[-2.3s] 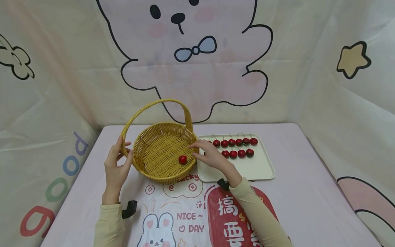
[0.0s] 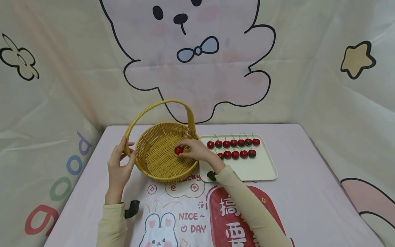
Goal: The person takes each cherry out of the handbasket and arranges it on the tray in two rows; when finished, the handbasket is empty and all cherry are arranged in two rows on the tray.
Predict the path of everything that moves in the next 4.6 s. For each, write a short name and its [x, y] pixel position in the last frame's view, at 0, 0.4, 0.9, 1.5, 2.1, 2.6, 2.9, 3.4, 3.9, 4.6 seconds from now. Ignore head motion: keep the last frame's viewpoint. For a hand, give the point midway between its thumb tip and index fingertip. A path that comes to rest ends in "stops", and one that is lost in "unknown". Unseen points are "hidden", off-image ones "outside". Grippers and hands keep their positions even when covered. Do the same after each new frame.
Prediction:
red cherry: [179, 150] [182, 145] [190, 144] [211, 143] [238, 142] [256, 145] [262, 146] [263, 151] [263, 153] [260, 153]
right hand: [179, 152] [182, 145] [192, 144] [213, 143] [241, 142] [257, 145] [263, 146] [265, 150] [266, 153] [266, 153]

